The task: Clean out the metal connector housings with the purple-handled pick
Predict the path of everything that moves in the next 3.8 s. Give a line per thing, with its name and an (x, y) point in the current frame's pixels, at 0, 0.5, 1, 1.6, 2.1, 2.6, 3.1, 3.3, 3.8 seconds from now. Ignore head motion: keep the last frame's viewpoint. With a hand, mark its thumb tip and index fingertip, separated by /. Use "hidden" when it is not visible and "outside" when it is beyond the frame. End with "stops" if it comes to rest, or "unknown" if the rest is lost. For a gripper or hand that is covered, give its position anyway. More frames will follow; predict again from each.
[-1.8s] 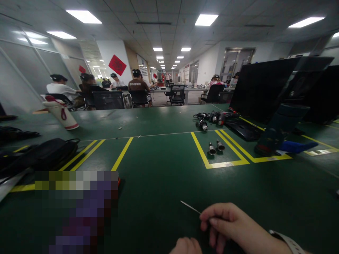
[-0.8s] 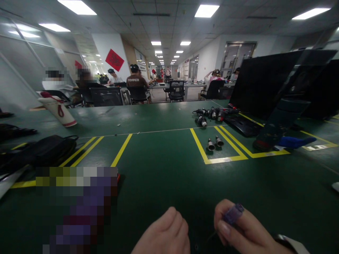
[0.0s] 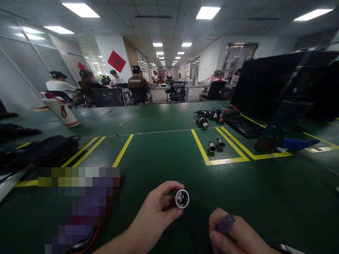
purple-handled pick: (223, 227) (219, 195) (207, 217) (200, 228) (201, 226) (216, 221) (213, 231) (212, 219) (208, 196)
metal connector housing: (182, 198) (180, 195) (179, 197) (177, 200) (175, 201) (175, 197) stops
left hand: (184, 214)/(185, 191) (180, 204)/(183, 186) (178, 204)/(181, 189) (179, 198)/(178, 191) (179, 198)/(177, 193) (176, 195)/(177, 188) (178, 197)/(179, 189) (177, 198)/(180, 189) (178, 202)/(180, 188)
right hand: (209, 230)/(212, 241) (216, 192)/(211, 201) (195, 221)/(193, 224) (192, 231)/(189, 233) (190, 224)/(189, 230) (208, 245)/(210, 240) (206, 252)/(205, 249) outside (205, 199)/(204, 203)

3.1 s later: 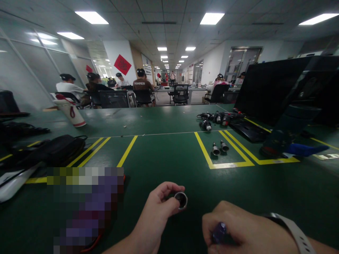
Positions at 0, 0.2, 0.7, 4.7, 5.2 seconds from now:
purple-handled pick: (218, 235) (217, 223) (214, 198) hidden hidden
metal connector housing: (181, 200) (182, 201) (182, 200) (186, 211) (187, 213)
left hand: (182, 199)/(183, 191) (182, 199)/(184, 191) (182, 203)/(185, 190) (187, 208)/(191, 202) (187, 209)/(192, 205)
right hand: outside/(211, 253) outside (210, 202)/(209, 206) unknown

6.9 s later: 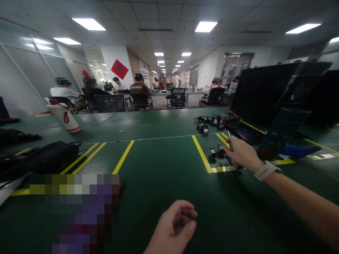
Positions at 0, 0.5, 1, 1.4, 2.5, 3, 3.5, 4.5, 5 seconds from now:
purple-handled pick: (231, 145) (225, 141) (201, 188) (200, 190) (214, 200) (216, 198) (217, 197) (215, 203) (211, 210)
metal connector housing: (221, 150) (221, 149) (191, 203) (189, 221) (187, 215) (188, 213) (189, 211) (181, 208) (183, 210)
left hand: (195, 225)/(195, 213) (193, 227)/(194, 215) (190, 228)/(196, 203) (189, 228)/(194, 213) (191, 228)/(188, 204) (192, 223)/(187, 202) (193, 220)/(188, 200) (185, 213)/(183, 194) (187, 217)/(186, 197)
right hand: (223, 147)/(226, 144) (219, 142)/(219, 140) (192, 208)/(194, 190) (195, 209)/(191, 193) (196, 196)/(211, 210) (199, 191)/(212, 206) (199, 188)/(212, 204) (200, 197)/(212, 213) (193, 204)/(209, 221)

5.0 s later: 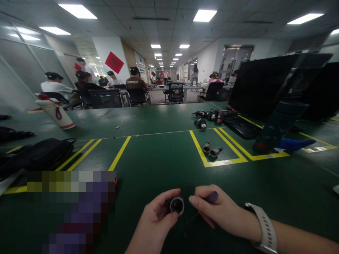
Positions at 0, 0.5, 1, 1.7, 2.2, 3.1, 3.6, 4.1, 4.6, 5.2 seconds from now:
purple-handled pick: (206, 204) (209, 190) (205, 198) (207, 199) (207, 221) (205, 207) (204, 206) (197, 228) stops
metal connector housing: (177, 205) (176, 201) (175, 199) (170, 196) (173, 199) (174, 203) (172, 200) (171, 198) (172, 201) (172, 201)
left hand: (182, 211)/(181, 192) (181, 206)/(179, 190) (180, 204)/(178, 188) (174, 201)/(172, 184) (174, 203)/(175, 188) (175, 210)/(180, 195) (172, 209)/(177, 192) (173, 206)/(176, 190) (173, 203)/(177, 193) (174, 202)/(177, 194)
right hand: (188, 199)/(203, 214) (191, 185)/(200, 198) (185, 197)/(196, 204) (199, 192)/(205, 206) (194, 227)/(200, 239) (190, 206)/(201, 217) (192, 202)/(200, 213) (189, 237)/(198, 250) stops

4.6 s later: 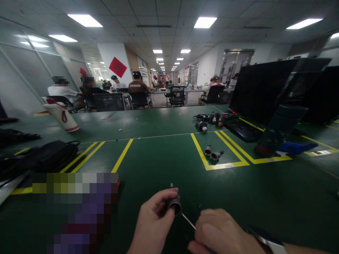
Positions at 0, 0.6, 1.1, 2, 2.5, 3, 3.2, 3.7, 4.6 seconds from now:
purple-handled pick: (198, 231) (198, 232) (197, 236) (205, 218) (207, 216) (221, 225) (216, 234) (204, 242) (210, 242)
metal connector housing: (174, 203) (174, 203) (175, 205) (173, 202) (177, 211) (180, 215) (181, 217) (180, 221) (179, 220)
left hand: (175, 205)/(179, 196) (176, 204)/(179, 196) (175, 206)/(179, 197) (174, 204)/(177, 189) (177, 216)/(180, 198) (180, 219)/(184, 200) (181, 223)/(185, 201) (176, 220)/(188, 210) (176, 215)/(187, 205)
right hand: (192, 239)/(202, 253) (190, 240)/outside (186, 247)/outside (185, 211)/(203, 231) (184, 221)/(203, 237) (212, 217)/(222, 245) (210, 238)/outside outside outside

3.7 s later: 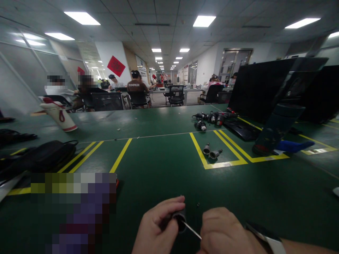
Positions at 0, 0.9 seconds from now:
right hand: outside (213, 252)/outside

